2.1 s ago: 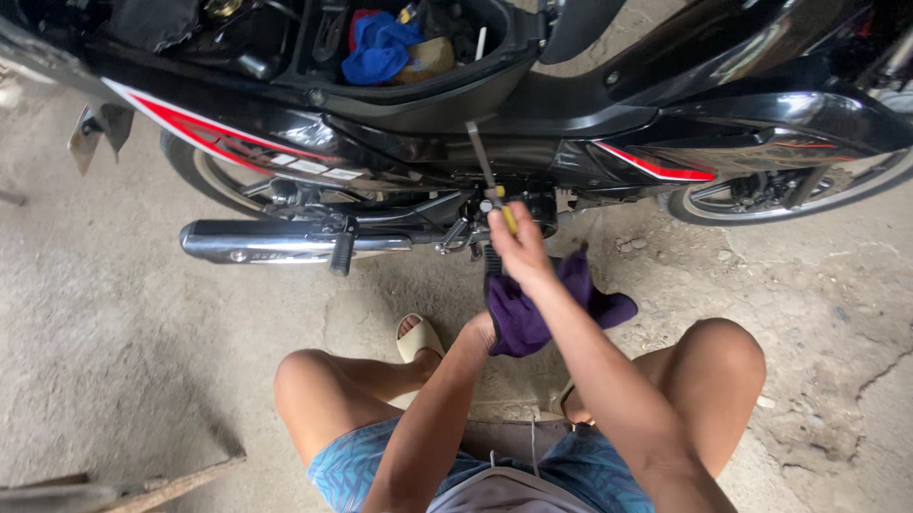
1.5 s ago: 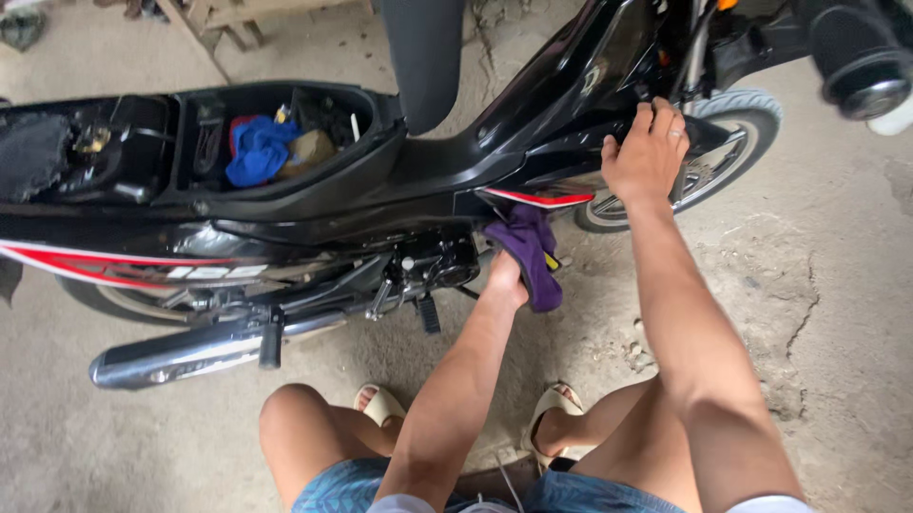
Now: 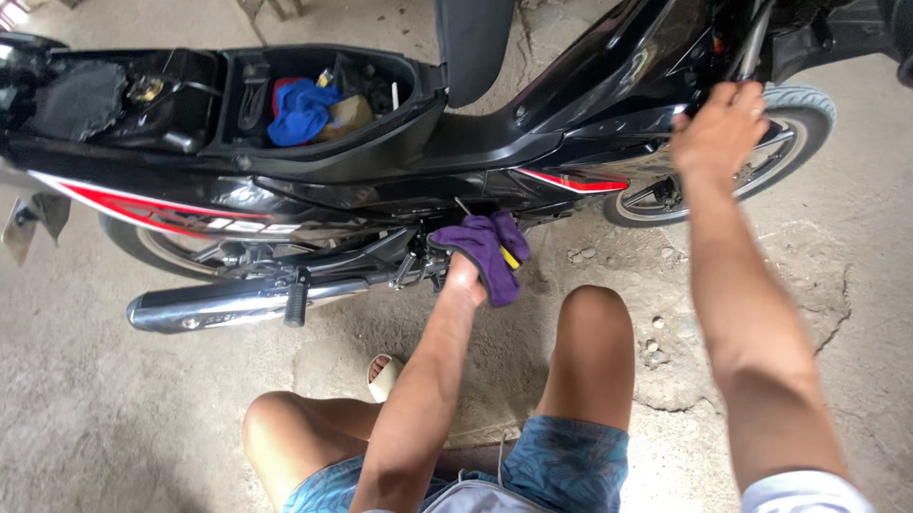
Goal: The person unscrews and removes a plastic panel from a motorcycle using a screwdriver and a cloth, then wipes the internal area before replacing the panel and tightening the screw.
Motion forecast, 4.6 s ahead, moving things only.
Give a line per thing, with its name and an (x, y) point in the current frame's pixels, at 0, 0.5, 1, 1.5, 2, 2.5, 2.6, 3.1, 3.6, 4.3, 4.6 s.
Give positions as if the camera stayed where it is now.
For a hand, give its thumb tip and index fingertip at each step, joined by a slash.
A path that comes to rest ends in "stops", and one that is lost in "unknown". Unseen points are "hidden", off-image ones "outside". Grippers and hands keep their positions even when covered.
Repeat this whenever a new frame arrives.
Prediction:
yellow and black screwdriver: (495, 241) (382, 253) (287, 230) (250, 214) (256, 214) (252, 220) (250, 218) (238, 208) (242, 198) (215, 209) (231, 198)
purple and grey cloth: (484, 251) (371, 272) (285, 254) (250, 235) (254, 232) (255, 250) (251, 270) (219, 293) (181, 280) (235, 257) (228, 232)
left hand: (479, 228)/(492, 230) (370, 250)/(386, 253) (268, 235)/(283, 234) (238, 212)/(253, 228) (252, 216)/(261, 226) (236, 225)/(265, 245) (224, 239)/(258, 239) (192, 271)/(208, 257) (210, 247)/(212, 239) (251, 251)/(222, 230) (246, 247)/(247, 248)
right hand: (677, 116)/(725, 96) (393, 277)/(399, 267) (290, 247)/(295, 254) (251, 224)/(252, 245) (254, 224)/(256, 245) (261, 227)/(255, 247) (263, 225)/(249, 242) (252, 195)/(229, 217) (245, 192)/(221, 226) (243, 194)/(264, 197) (241, 181)/(246, 148)

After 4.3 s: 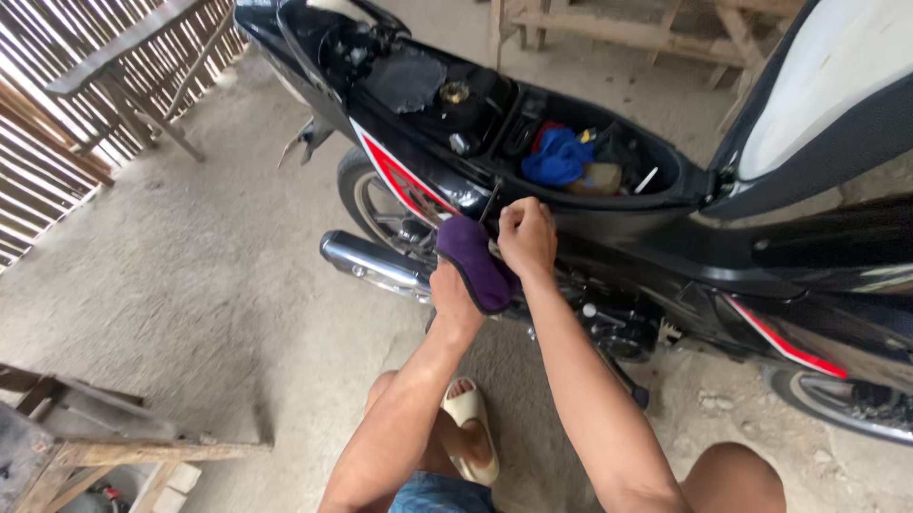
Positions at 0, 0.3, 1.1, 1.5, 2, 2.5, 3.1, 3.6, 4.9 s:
yellow and black screwdriver: (485, 217) (484, 206) (493, 209) (496, 208) (497, 209) (489, 205) (478, 201) (482, 202) (480, 188)
purple and grey cloth: (476, 261) (465, 231) (491, 238) (494, 257) (494, 257) (479, 237) (453, 216) (451, 230) (453, 227)
left hand: (491, 262)/(479, 235) (471, 249)/(470, 250) (486, 241)/(481, 243) (493, 251)/(484, 242) (500, 262)/(487, 238) (490, 235)/(497, 213) (448, 230)/(431, 243) (478, 126)/(506, 113) (480, 182)/(463, 194)
right hand: (498, 209)/(508, 217) (499, 197)/(519, 174) (502, 203)/(519, 181) (503, 204)/(522, 182) (505, 206)/(523, 175) (522, 195)/(536, 186) (479, 230)/(474, 248) (498, 213)/(466, 220) (468, 214)/(458, 215)

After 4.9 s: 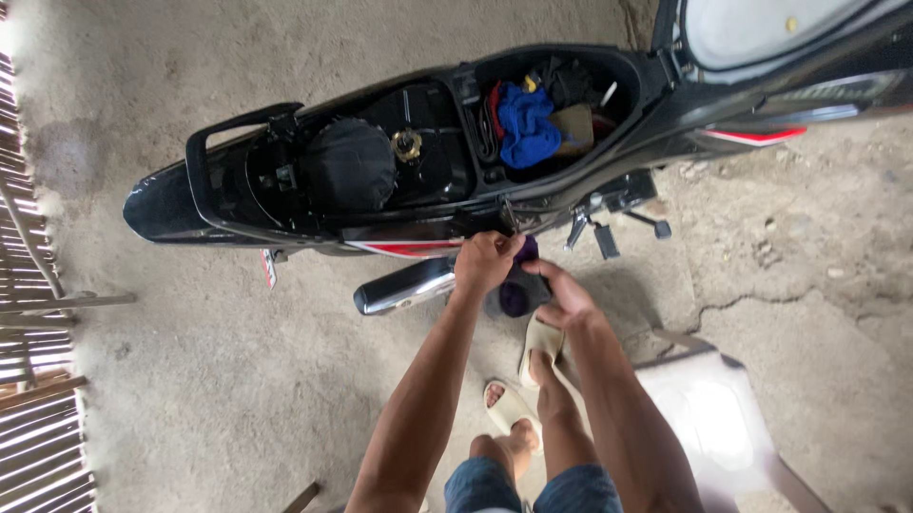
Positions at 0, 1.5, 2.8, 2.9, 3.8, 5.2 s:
yellow and black screwdriver: (516, 238) (515, 232) (526, 236) (520, 236) (520, 242) (531, 250)
purple and grey cloth: (521, 282) (515, 253) (530, 245) (525, 246) (521, 252) (536, 345)
left hand: (520, 240)/(508, 252) (497, 197)/(505, 182) (493, 184)/(501, 184) (497, 180)/(506, 172) (501, 263)/(495, 269) (526, 227)/(533, 238)
right hand: (526, 267)/(512, 267) (501, 263)/(506, 271) (522, 262)/(532, 269) (511, 262)/(527, 264) (507, 262)/(512, 266) (557, 271)/(529, 288)

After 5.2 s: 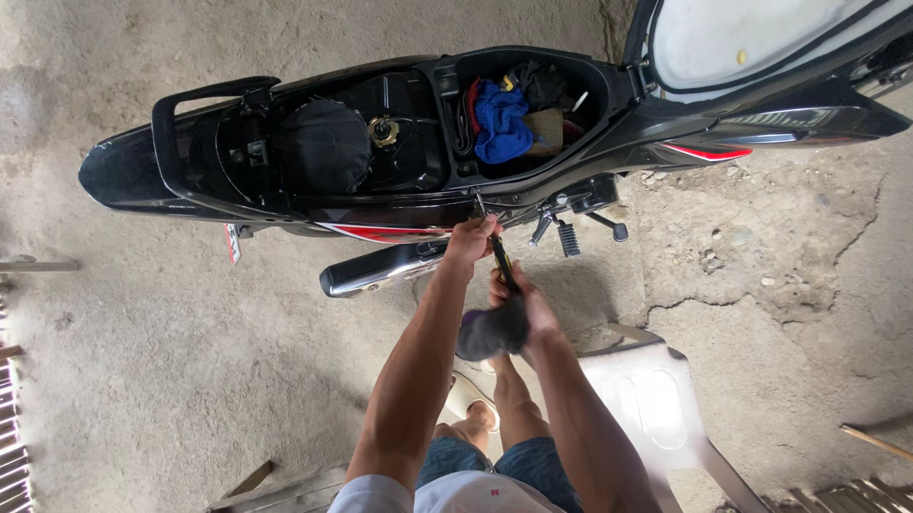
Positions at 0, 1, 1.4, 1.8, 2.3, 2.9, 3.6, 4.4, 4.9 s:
purple and grey cloth: (494, 329) (478, 309) (480, 301) (480, 322) (488, 328) (492, 317) (485, 321) stops
left hand: (492, 217)/(497, 228) (500, 258)/(491, 268) (503, 250)/(500, 255) (499, 244)/(501, 257) (494, 250)/(488, 258) (497, 248)/(488, 250) (493, 249)/(487, 255) (487, 250)/(487, 256) (495, 247)/(494, 256)
right hand: (517, 261)/(490, 275) (486, 278)/(485, 284) (489, 273)/(485, 282) (513, 270)/(494, 271) (496, 273)/(476, 282) stops

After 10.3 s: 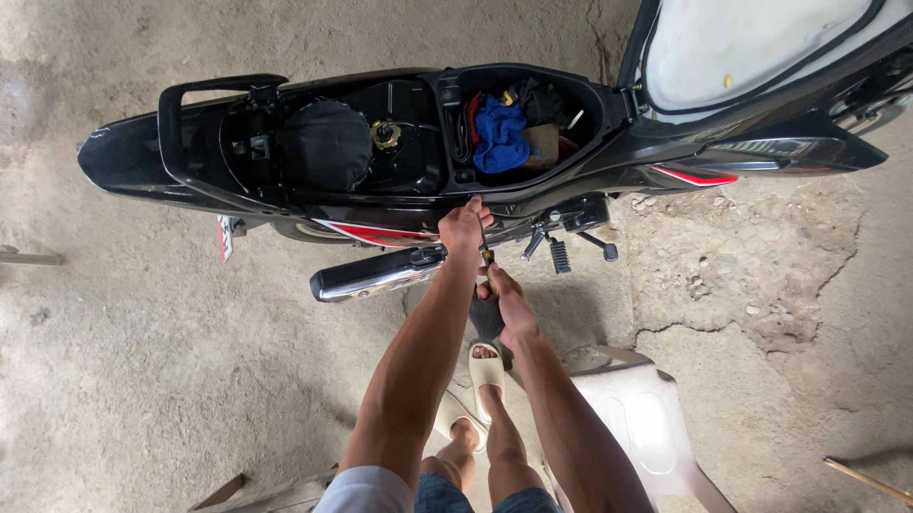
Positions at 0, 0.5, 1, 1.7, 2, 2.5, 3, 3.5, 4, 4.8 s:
yellow and black screwdriver: (485, 251) (488, 273) (353, 380) outside outside (377, 327) (538, 272) (572, 269) (505, 188) outside
purple and grey cloth: (486, 315) (487, 330) (380, 424) outside outside (421, 378) (502, 341) (506, 328) (410, 269) outside
small metal screw: (478, 201) (472, 221) (293, 395) outside outside hidden hidden hidden hidden hidden
left hand: (478, 197)/(482, 207) (466, 225)/(477, 222) (290, 403)/(298, 394) outside outside (430, 385)/(411, 352) (488, 357)/(476, 344) (479, 355)/(455, 336) (359, 267)/(366, 243) outside
right hand: (494, 266)/(479, 273) (487, 287)/(483, 290) (363, 393)/(361, 398) outside outside (390, 338)/(384, 347) (534, 285)/(523, 291) (570, 282)/(555, 282) (510, 209)/(498, 213) outside

